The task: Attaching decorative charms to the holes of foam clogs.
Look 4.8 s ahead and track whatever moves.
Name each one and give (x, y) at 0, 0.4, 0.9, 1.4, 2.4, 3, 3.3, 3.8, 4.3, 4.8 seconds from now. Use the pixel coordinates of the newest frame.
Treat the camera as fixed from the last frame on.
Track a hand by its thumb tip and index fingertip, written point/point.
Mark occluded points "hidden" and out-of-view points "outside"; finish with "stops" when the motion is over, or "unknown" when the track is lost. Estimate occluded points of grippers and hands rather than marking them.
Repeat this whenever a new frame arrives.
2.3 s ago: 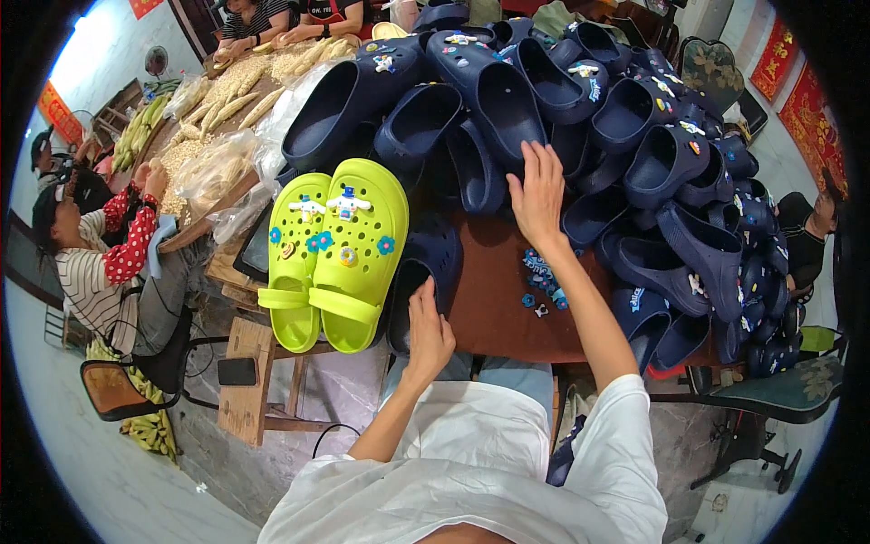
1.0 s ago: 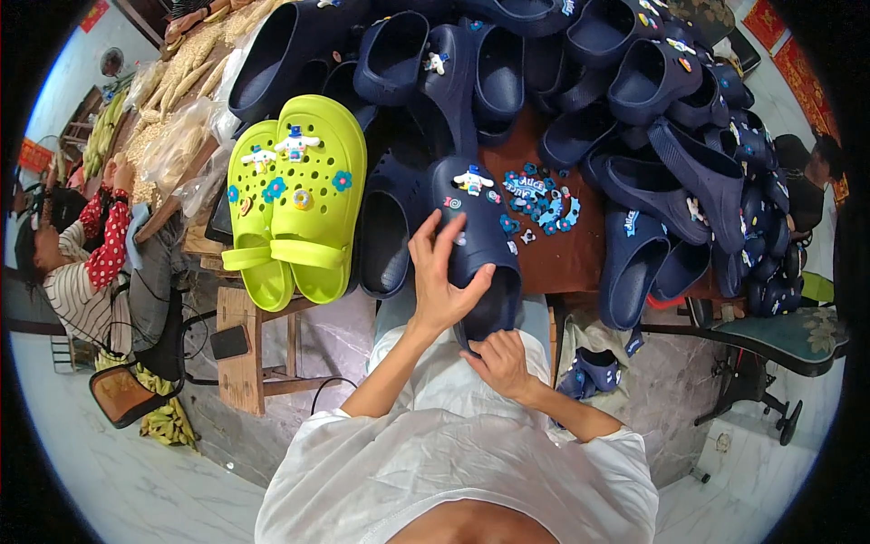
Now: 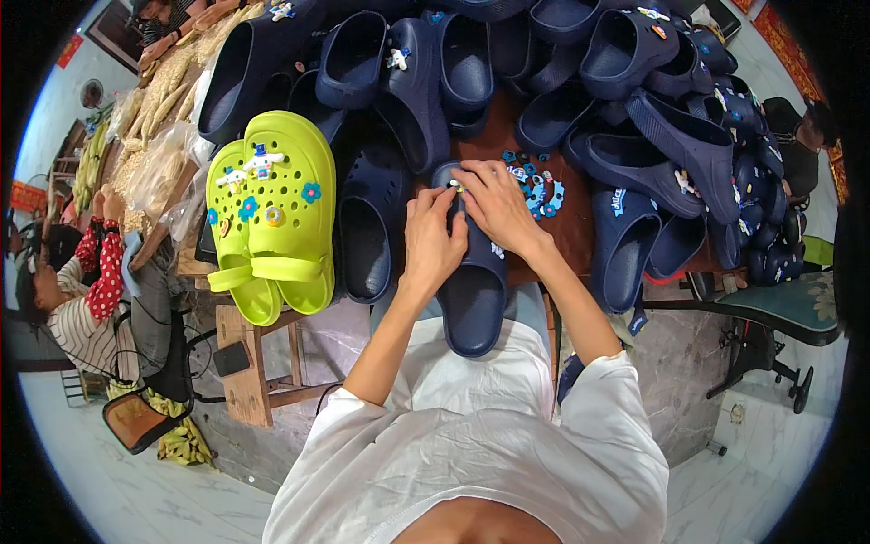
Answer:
left hand: (460, 217)/(451, 188) (456, 203)/(437, 188) (453, 195)/(429, 196) (450, 193)/(436, 193) (450, 215)/(439, 210) (440, 222)/(438, 211) (439, 226)/(442, 213) (432, 222)/(437, 214) (516, 185)/(514, 174) (507, 259)/(498, 214)
right hand: (466, 196)/(459, 169) (447, 185)/(467, 178) (489, 158)/(502, 167) (482, 192)/(506, 186) (494, 218)/(512, 210) (516, 204)/(528, 199) (489, 239)/(505, 236) (507, 231)/(508, 230) (502, 243)/(509, 240) (506, 239)/(514, 240)

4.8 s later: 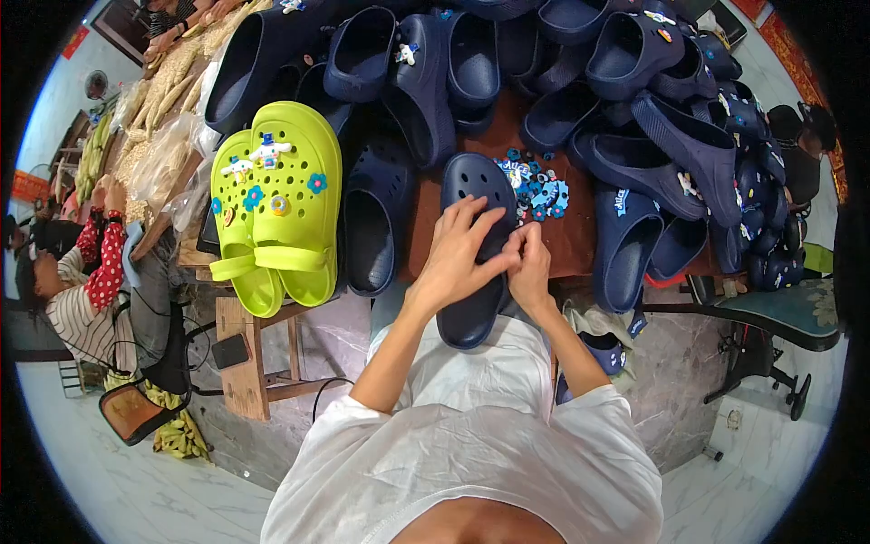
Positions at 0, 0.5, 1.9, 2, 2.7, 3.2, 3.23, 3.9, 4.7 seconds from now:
navy clog with flower and character charms: (474, 245) (474, 251) (430, 184) (430, 184) (432, 194) (429, 192) (428, 191) (435, 209) (442, 222)
navy clog with white character and red charms: (421, 90) (421, 90) (421, 90) (421, 90) (417, 50) (418, 50) (416, 51) (419, 62) (427, 59)
left hand: (510, 255)/(502, 211) (458, 252)/(481, 225) (439, 229)/(432, 184) (447, 237)/(443, 194) (482, 260)/(470, 223) (469, 251)/(436, 213) (466, 251)/(432, 214) (415, 244)/(400, 209) (407, 241)/(398, 202)
right hand: (509, 236)/(518, 237) (543, 185)/(548, 185) (485, 205)/(485, 192) (495, 196)/(494, 183) (412, 97)/(426, 76) (418, 91)/(439, 68) (421, 90)/(440, 70) (455, 118)/(470, 98) (447, 70)/(434, 46)

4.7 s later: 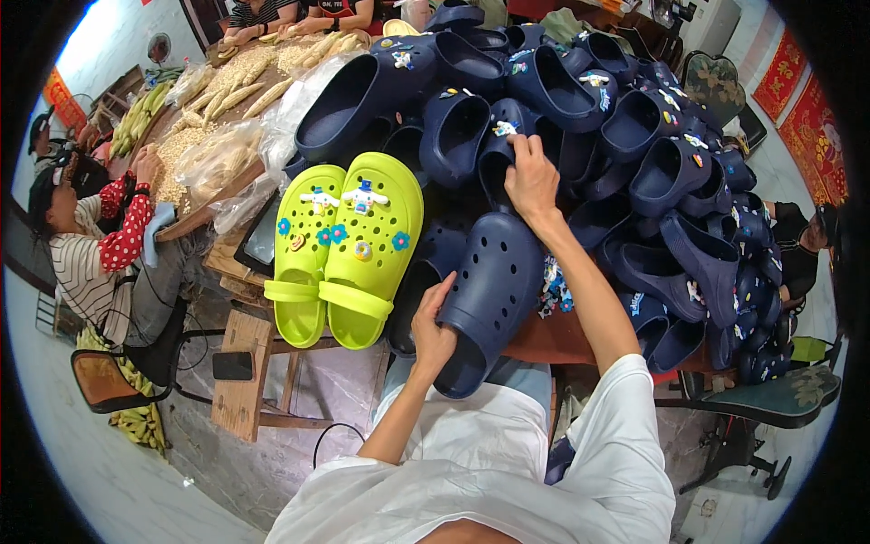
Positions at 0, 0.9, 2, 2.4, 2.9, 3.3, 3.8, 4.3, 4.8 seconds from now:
navy clog with flower and character charms: (487, 299) (475, 329) (459, 315) (455, 323) (456, 324) (524, 196) (534, 137) (517, 161) (521, 179)
plain navy clog: (424, 279) (435, 290) hidden hidden hidden (447, 179) (462, 135) (450, 184) (455, 181)
navy clog with white character and red charms: (506, 152) (572, 278) (514, 289) (514, 289) (514, 289) (514, 289) (514, 289) (514, 289) (490, 295)
navy clog with yellow charm: (453, 136) (453, 136) (453, 136) (476, 156) (559, 157) (609, 282) (585, 303) (558, 315) (551, 315)
left hand: (451, 310)/(453, 273) (440, 324)/(439, 300) (435, 329)/(438, 308) (441, 336)/(443, 316) (439, 328)/(440, 306) (475, 203)/(467, 172) (495, 133)/(493, 111) (495, 179)/(453, 144) (474, 305)/(490, 267)
right hand: (518, 165)/(513, 141) (596, 276)/(594, 253) (502, 201)/(515, 189) (498, 172)/(508, 166) (592, 180)/(598, 159) (626, 290)/(630, 278) (609, 312)/(609, 305) (577, 319)/(585, 310) (566, 321)/(578, 309)

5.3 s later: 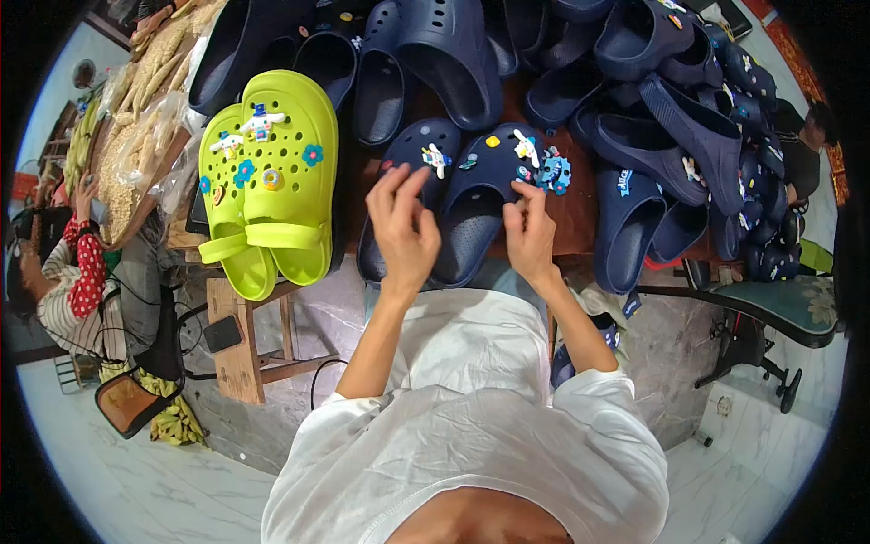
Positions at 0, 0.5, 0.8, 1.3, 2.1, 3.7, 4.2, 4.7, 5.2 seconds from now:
navy clog with yellow charm: (483, 201) (490, 218) (486, 220) (490, 213) (490, 207) (489, 193) (494, 193) (456, 208) (460, 212)
left hand: (413, 208)/(425, 171) (510, 166)/(504, 135) (504, 160)/(500, 139) (504, 148)/(489, 133) (498, 143)/(487, 130) (506, 198)/(508, 195) (491, 204)/(488, 196) (483, 224)/(475, 205) (475, 220)/(479, 205)
right hand: (511, 203)/(519, 188) (519, 148)/(543, 137) (533, 147)/(541, 142) (518, 174)/(551, 170) (551, 161)/(554, 162) (544, 184)/(547, 189) (525, 168)/(527, 164) (466, 210)/(492, 183) (496, 196)/(501, 186)

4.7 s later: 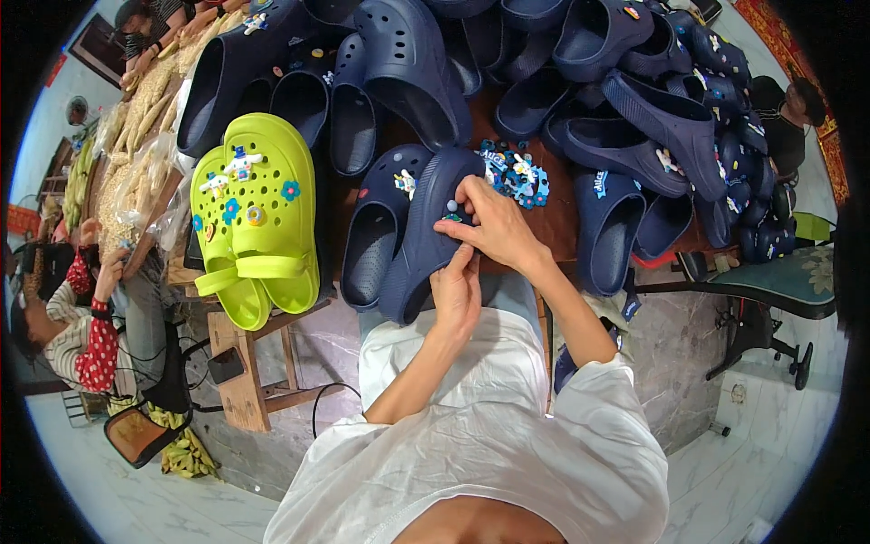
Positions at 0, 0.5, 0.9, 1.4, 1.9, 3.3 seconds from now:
navy clog with yellow charm: (432, 228) (438, 233) (444, 233) (445, 231) (445, 229) (449, 223)
right hand: (442, 229)/(465, 201) (473, 214)/(476, 202) (482, 215)/(486, 202) (502, 210)/(494, 205) (480, 204)/(492, 204) (504, 178)/(496, 189)

